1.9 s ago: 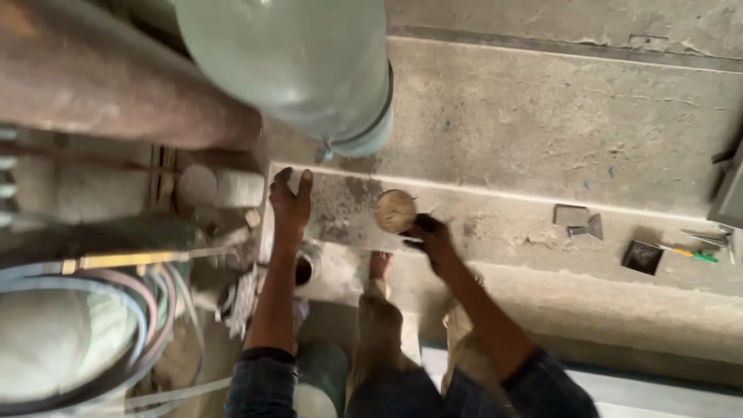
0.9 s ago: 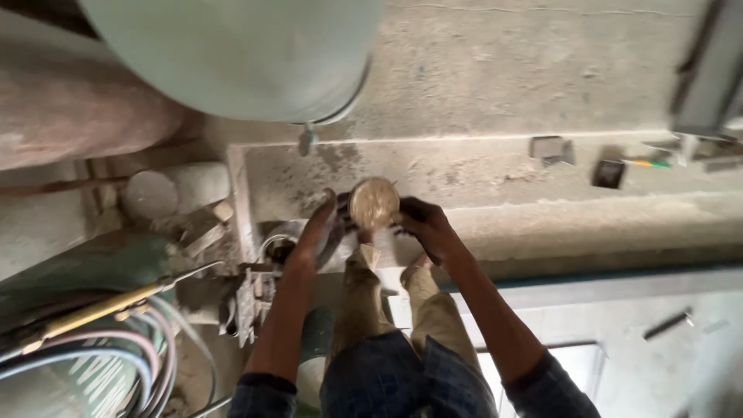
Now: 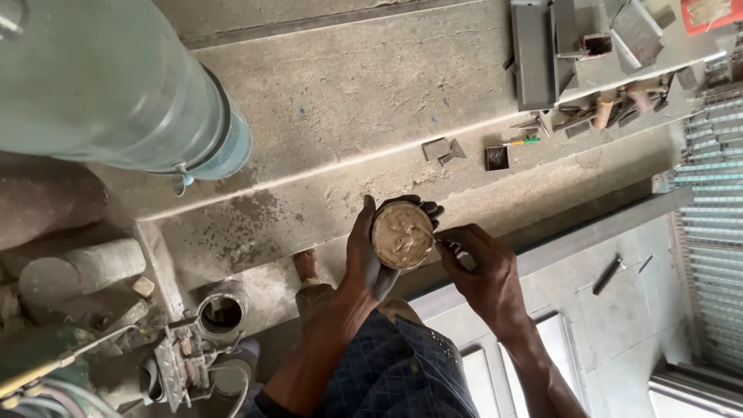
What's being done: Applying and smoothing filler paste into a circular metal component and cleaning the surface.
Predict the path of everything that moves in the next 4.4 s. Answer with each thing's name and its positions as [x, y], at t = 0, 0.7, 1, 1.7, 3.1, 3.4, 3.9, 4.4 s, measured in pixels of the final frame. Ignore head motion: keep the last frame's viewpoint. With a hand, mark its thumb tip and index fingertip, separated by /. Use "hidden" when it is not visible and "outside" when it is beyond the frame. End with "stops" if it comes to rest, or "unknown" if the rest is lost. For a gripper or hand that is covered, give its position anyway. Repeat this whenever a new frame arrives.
round container of brown filler paste: [402, 235] [405, 233] [409, 235] [414, 238] [424, 243] stops
thin metal mixing strip: [442, 243] [418, 247] [419, 239] hidden hidden hidden [439, 238] [433, 235]
left hand: [366, 201]/[408, 208] [368, 200]/[415, 199] [376, 203]/[421, 204] [384, 204]/[429, 205] [398, 209]/[441, 212] [398, 210]/[441, 217] [392, 212]/[438, 214] [402, 214]/[439, 213]
right hand: [441, 247]/[441, 240] [422, 259]/[420, 252] [424, 249]/[426, 243] [424, 244]/[425, 234] [425, 236]/[430, 231] [429, 250]/[430, 250] [440, 239]/[449, 244] [436, 236]/[441, 233]

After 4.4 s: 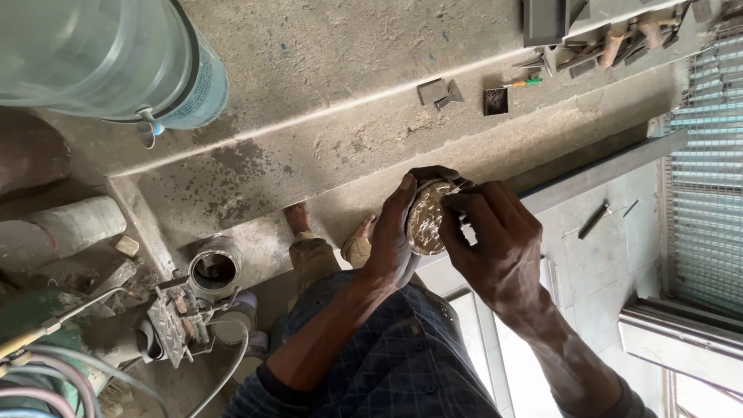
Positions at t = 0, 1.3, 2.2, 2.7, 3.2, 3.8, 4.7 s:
thin metal mixing strip: [442, 204] [442, 210] [452, 209] [463, 226] [466, 221] [466, 215] [453, 199]
left hand: [407, 179]/[449, 177] [401, 181]/[444, 179] [373, 169]/[448, 172] [373, 162]/[439, 168] [378, 164]/[442, 171] [378, 165]/[445, 175] [376, 172]/[450, 181]
right hand: [446, 205]/[453, 202] [442, 215]/[447, 208] [459, 215]/[462, 205] [468, 219]/[477, 221] [480, 221]/[475, 218] [478, 230]/[474, 218] [451, 208]/[454, 205]

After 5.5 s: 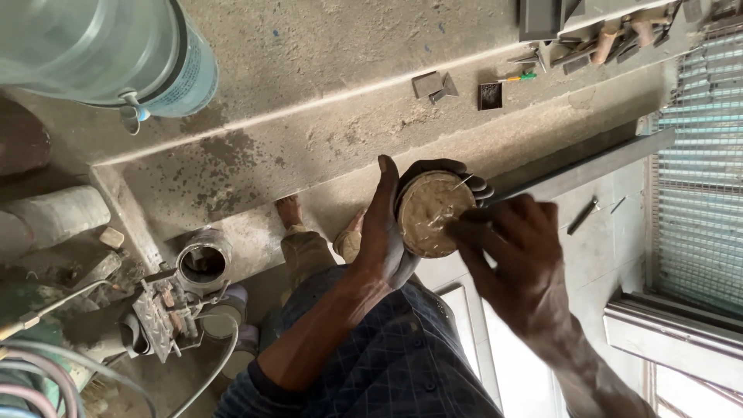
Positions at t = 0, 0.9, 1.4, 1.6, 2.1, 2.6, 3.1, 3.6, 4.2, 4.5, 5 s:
thin metal mixing strip: [445, 226] [442, 224] [459, 220] [439, 237] [456, 235] [457, 225] [447, 212] [446, 217] stops
left hand: [378, 161]/[448, 175] [379, 162]/[451, 167] [380, 164]/[442, 165] [378, 162]/[442, 163] [383, 167]/[445, 168] [385, 164]/[444, 165] [386, 165]/[444, 168] [380, 165]/[444, 168] [395, 164]/[460, 162] [381, 163]/[456, 161] [361, 161]/[457, 156]
right hand: [453, 228]/[460, 224] [451, 230]/[450, 220] [471, 228]/[463, 221] [452, 244]/[451, 234] [474, 233]/[466, 232] [468, 229]/[467, 215] [462, 219]/[460, 213] [447, 236]/[446, 232] [451, 234]/[452, 225] [459, 230]/[460, 220] [459, 234]/[464, 224]

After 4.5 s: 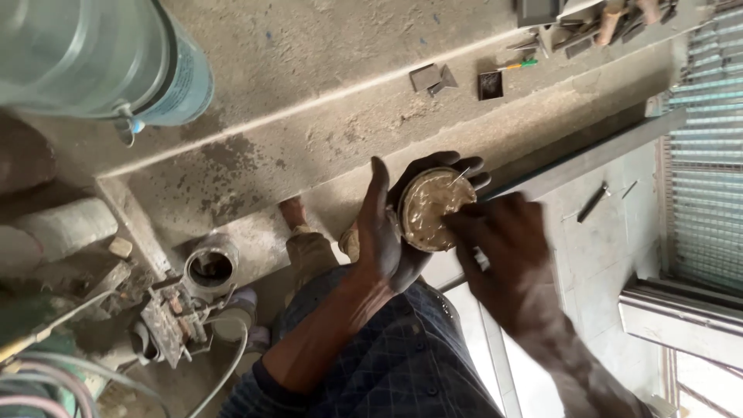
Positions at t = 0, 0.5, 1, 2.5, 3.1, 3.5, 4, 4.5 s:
thin metal mixing strip: [445, 217] [444, 218] [437, 234] [465, 206] [463, 208] [433, 243] [451, 224] [428, 240]
left hand: [374, 163]/[452, 159] [354, 162]/[453, 153] [363, 162]/[454, 155] [361, 169]/[426, 163] [367, 168]/[434, 165] [367, 168]/[430, 164] [371, 166]/[433, 165] [375, 167]/[437, 164]
right hand: [456, 229]/[457, 219] [456, 234]/[461, 224] [453, 240]/[453, 233] [474, 227]/[478, 220] [474, 220]/[475, 214] [444, 255]/[447, 245] [461, 233]/[463, 221] [442, 252]/[442, 241]

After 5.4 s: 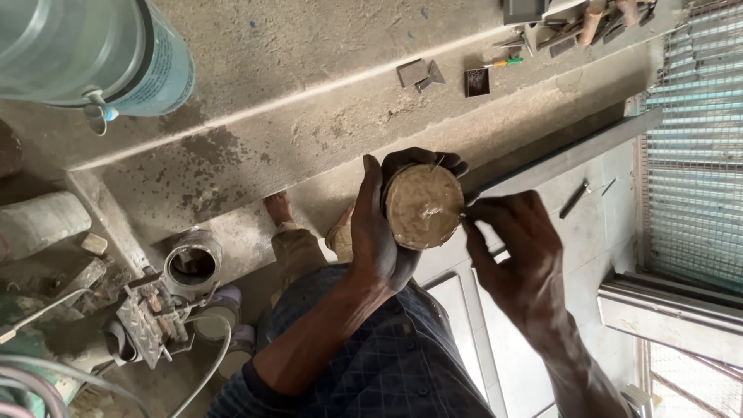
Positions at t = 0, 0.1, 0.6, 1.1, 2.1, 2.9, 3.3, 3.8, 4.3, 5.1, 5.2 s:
round container of brown filler paste: [424, 206] [422, 208] [426, 205] [423, 203] [426, 203] [430, 211] [431, 210] [431, 212] [426, 215] [432, 228] [430, 220]
thin metal mixing strip: [460, 214] [458, 220] [440, 233] [456, 218] [457, 205] [457, 211] [460, 230] [457, 234] [464, 231] [446, 251] [469, 237]
left hand: [365, 163]/[430, 164] [364, 162]/[426, 163] [364, 162]/[431, 160] [363, 162]/[431, 157] [370, 155]/[435, 157] [372, 158]/[441, 164] [377, 156]/[441, 161] [378, 160]/[443, 164] [372, 159]/[439, 166] [380, 173]/[438, 180] [376, 170]/[439, 176]
right hand: [473, 219]/[475, 212] [466, 230]/[470, 223] [457, 239]/[459, 234] [470, 221]/[470, 213] [462, 216]/[459, 204] [466, 215]/[471, 209] [460, 239]/[460, 233] [466, 242]/[469, 234] [465, 246]/[469, 238] [461, 255]/[459, 239] [465, 260]/[464, 248]

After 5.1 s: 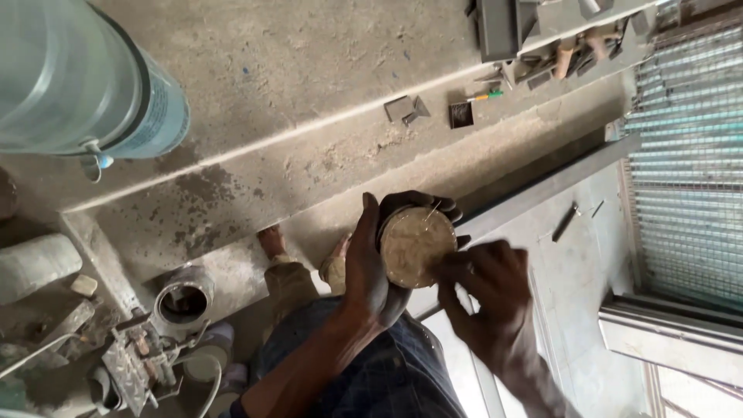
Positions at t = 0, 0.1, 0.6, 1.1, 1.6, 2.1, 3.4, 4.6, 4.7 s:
round container of brown filler paste: [418, 246] [416, 239] [418, 238] stops
thin metal mixing strip: [433, 268] [454, 254] [447, 241] [450, 238] [441, 256] [431, 253] [452, 237] [456, 232] [433, 249]
right hand: [448, 271]/[445, 256] [451, 276]/[450, 265] [462, 251]/[462, 239] [466, 236]/[477, 244] [450, 261]/[458, 255] [432, 254]/[448, 252] [459, 229]/[472, 234] [457, 221]/[470, 227] [434, 250]/[452, 250]

